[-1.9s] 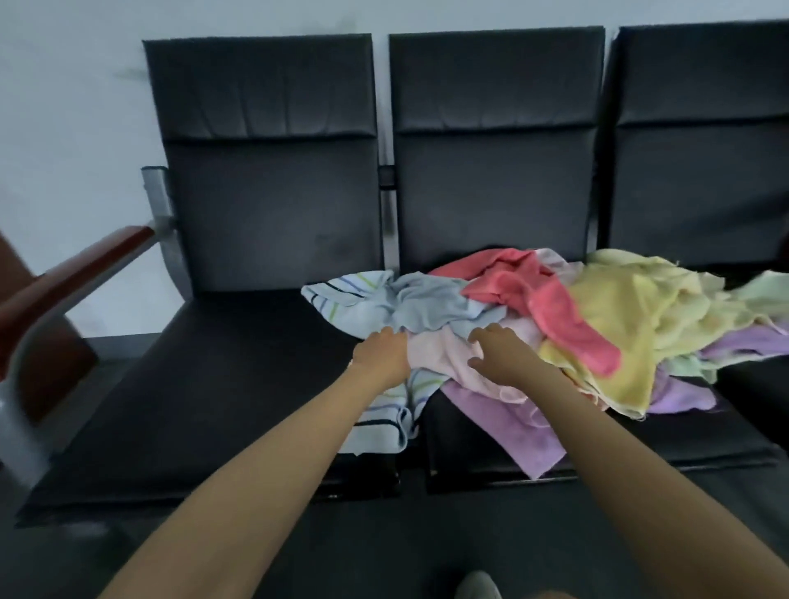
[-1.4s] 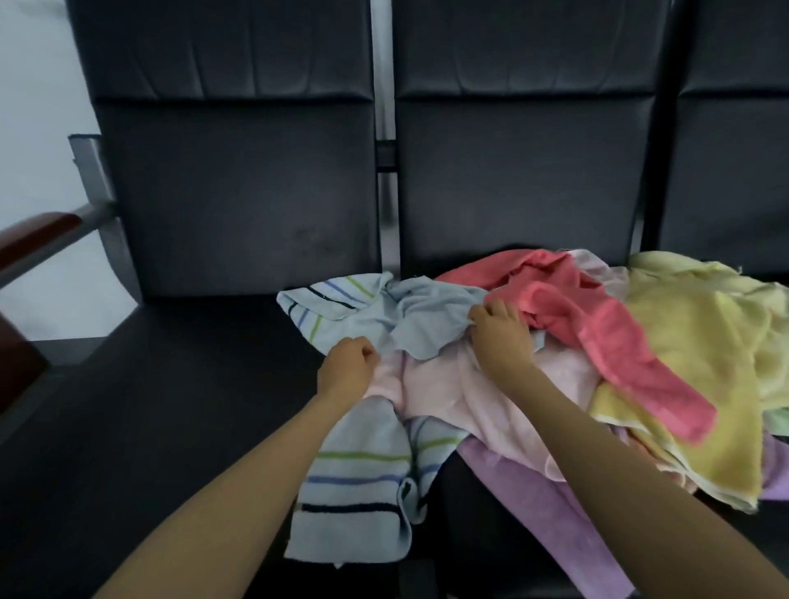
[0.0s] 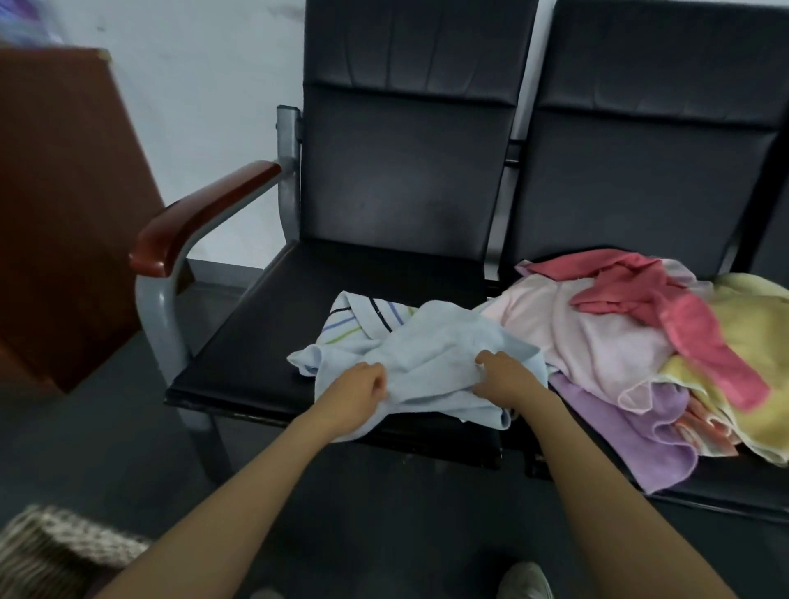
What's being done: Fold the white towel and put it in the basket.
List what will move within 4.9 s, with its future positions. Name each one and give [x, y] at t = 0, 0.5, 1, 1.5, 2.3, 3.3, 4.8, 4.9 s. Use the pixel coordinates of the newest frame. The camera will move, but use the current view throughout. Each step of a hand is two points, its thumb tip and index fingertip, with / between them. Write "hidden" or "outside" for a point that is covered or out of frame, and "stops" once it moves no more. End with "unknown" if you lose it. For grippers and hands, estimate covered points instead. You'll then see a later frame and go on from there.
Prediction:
white towel with striped ends: [419, 358] [401, 355] [385, 363] [376, 365] [381, 358] [384, 327] [371, 331] [376, 325]
left hand: [381, 384]/[379, 391] [312, 331]/[310, 338] [322, 368]/[317, 357] [312, 335]/[317, 329] [309, 324]/[307, 336] [388, 357]/[369, 359] [308, 324]/[313, 335] [299, 276]/[306, 275]
right hand: [473, 385]/[480, 364] [445, 365]/[450, 330] [415, 357]/[408, 361] [364, 332]/[377, 327] [451, 281]/[444, 283] [422, 341]/[424, 338] [468, 314]/[464, 315] [478, 275]/[476, 272]

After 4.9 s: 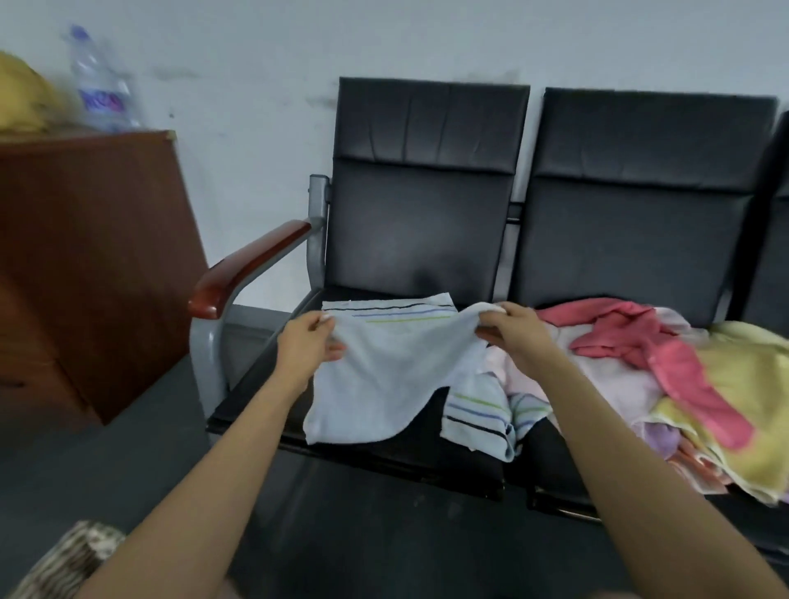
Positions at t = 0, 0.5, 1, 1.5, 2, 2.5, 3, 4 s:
white towel with striped ends: [392, 361] [411, 278] [409, 427] [406, 405] [404, 416] [405, 401] [437, 324] [411, 286]
left hand: [330, 319]/[336, 318] [232, 123]/[250, 119] [293, 339]/[303, 349] [334, 304]/[332, 317] [341, 334]/[338, 326] [331, 318]/[321, 324] [274, 176]/[259, 192] [303, 253]/[302, 257]
right hand: [479, 319]/[477, 317] [636, 121]/[616, 135] [509, 329]/[505, 338] [480, 312]/[479, 318] [464, 340]/[467, 333] [478, 316]/[488, 317] [610, 165]/[608, 185] [523, 258]/[526, 261]

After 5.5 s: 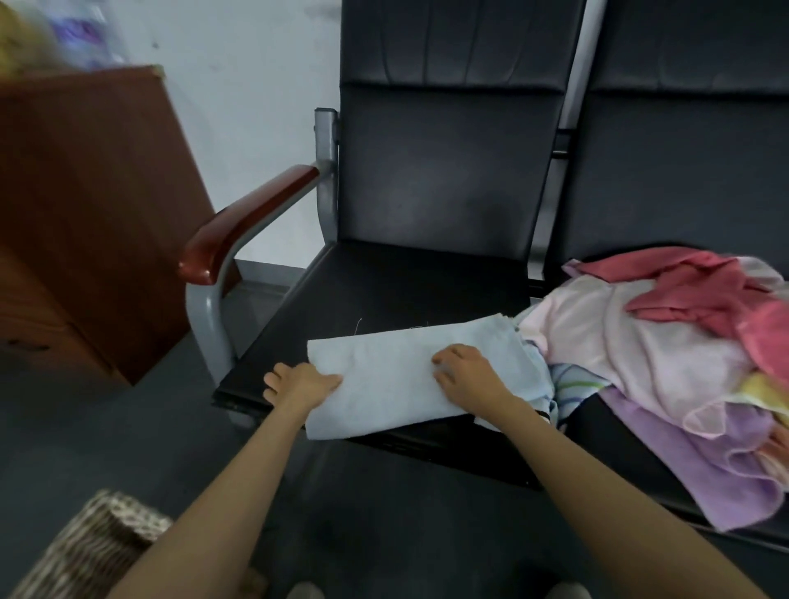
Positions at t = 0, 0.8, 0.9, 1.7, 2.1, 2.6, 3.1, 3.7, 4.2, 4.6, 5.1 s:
white towel with striped ends: [407, 377] [386, 378] [400, 379] [416, 377] [404, 371] [398, 381] [377, 382] [404, 357] [427, 345] [308, 372] [123, 541]
left hand: [338, 373]/[303, 372] [369, 308]/[372, 283] [394, 317]/[394, 292] [388, 360]/[383, 336] [399, 381]/[391, 354] [366, 369]/[347, 372] [344, 368]/[326, 357] [369, 358]/[363, 310] [377, 352]/[363, 327] [230, 344]/[200, 336] [71, 550]/[59, 521]
right hand: [437, 368]/[434, 355] [392, 370]/[390, 360] [437, 362]/[435, 356] [455, 367]/[452, 343] [408, 363]/[409, 339] [423, 358]/[444, 336] [413, 365]/[429, 357] [436, 371]/[434, 324] [479, 341]/[483, 317] [370, 356]/[372, 297] [158, 544]/[165, 491]

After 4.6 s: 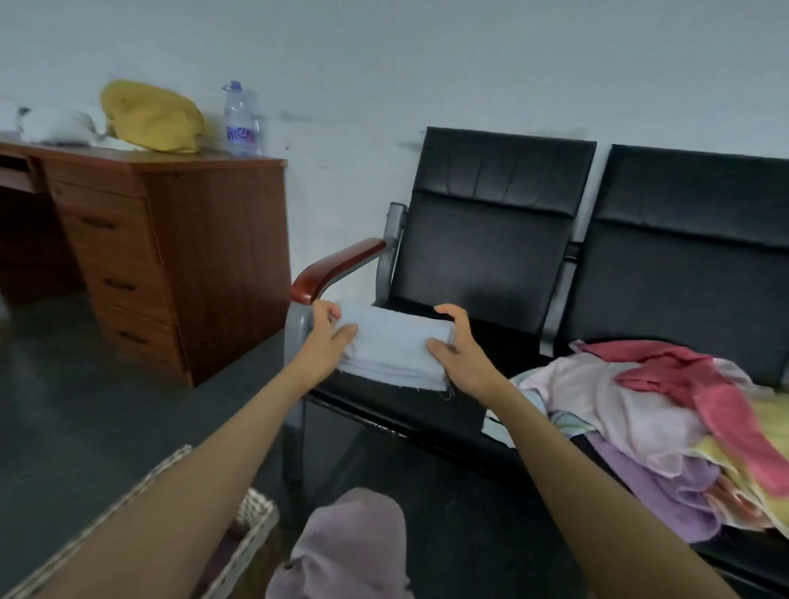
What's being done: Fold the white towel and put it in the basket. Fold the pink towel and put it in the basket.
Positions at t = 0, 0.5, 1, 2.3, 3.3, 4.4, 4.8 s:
white towel with striped ends: [392, 347] [222, 465] [181, 559] [185, 596] hidden hidden hidden
coral pink towel: [690, 385] [690, 385] [690, 385] [690, 385] [690, 385] [665, 368] [574, 375]
left hand: [351, 324]/[339, 315] [189, 462]/[188, 439] [156, 555]/[165, 536] outside/[168, 582] [481, 370]/[478, 356] [606, 403]/[592, 371] [529, 356]/[536, 352]
right hand: [430, 342]/[436, 310] [248, 470]/[251, 441] [205, 547]/[197, 511] [210, 579]/[203, 580] [552, 388]/[548, 358] [653, 351]/[645, 354] [555, 336]/[545, 336]

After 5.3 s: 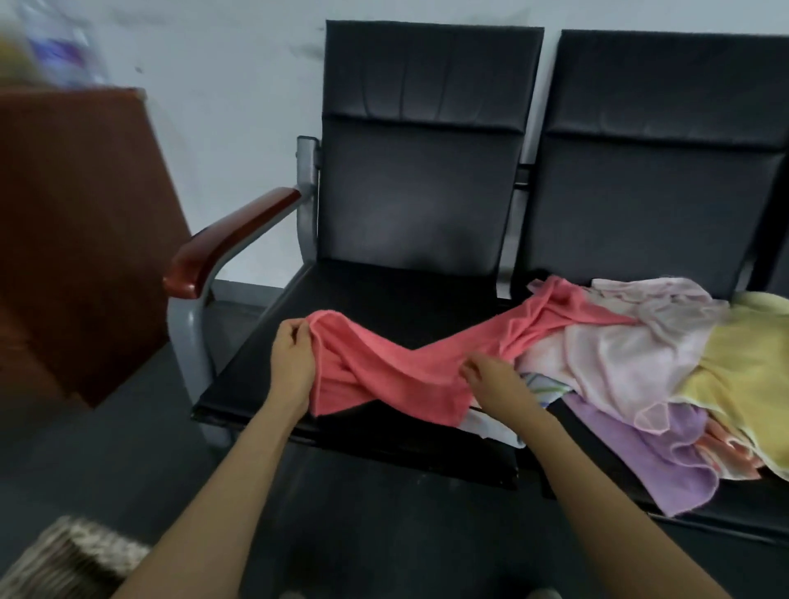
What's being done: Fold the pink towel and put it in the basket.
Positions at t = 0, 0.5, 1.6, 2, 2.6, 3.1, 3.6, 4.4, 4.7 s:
coral pink towel: [438, 368] [458, 358] [441, 336] [444, 335] [437, 335] [425, 371] [422, 370] [450, 368] [474, 378]
left hand: [304, 324]/[316, 329] [374, 400]/[362, 359] [402, 380]/[401, 356] [404, 372]/[392, 355] [319, 322]/[321, 312] [368, 397]/[358, 389] [339, 344]/[331, 326] [410, 363]/[398, 340] [416, 391]/[408, 384]
right hand: [469, 369]/[466, 378] [441, 400]/[445, 370] [477, 358]/[480, 336] [474, 356]/[479, 353] [457, 269]/[461, 276] [443, 384]/[453, 377] [437, 347]/[449, 327] [511, 341]/[517, 327] [503, 367]/[497, 343]

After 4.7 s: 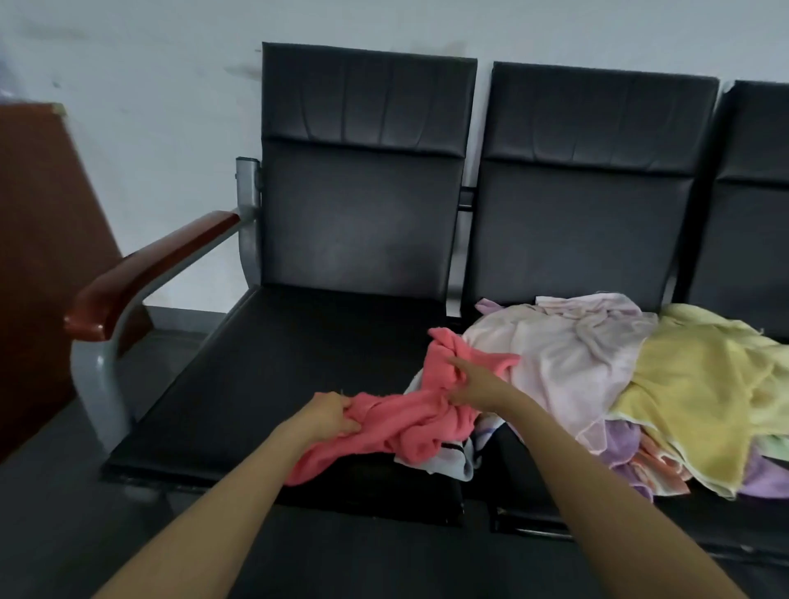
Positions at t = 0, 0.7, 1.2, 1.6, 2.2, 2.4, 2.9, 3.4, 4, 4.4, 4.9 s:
coral pink towel: [413, 414] [390, 348] [356, 327] [341, 182] [367, 372] [366, 378] [373, 376] [375, 379] [373, 373] [340, 450] [371, 449]
left hand: [358, 427]/[352, 419] [344, 304]/[342, 304] [307, 189]/[288, 181] [258, 96]/[276, 72] [294, 377]/[315, 378] [323, 425]/[319, 402] [283, 362]/[285, 364] [296, 378]/[292, 383] [276, 342]/[271, 340] [227, 407]/[221, 406] [268, 351]/[273, 353]
right hand: [447, 395]/[442, 369] [423, 362]/[415, 352] [461, 199]/[458, 198] [452, 126]/[438, 114] [430, 404]/[435, 392] [426, 406]/[443, 404] [474, 353]/[471, 355] [449, 384]/[452, 385] [453, 328]/[454, 323] [463, 401]/[465, 398] [469, 351]/[464, 341]

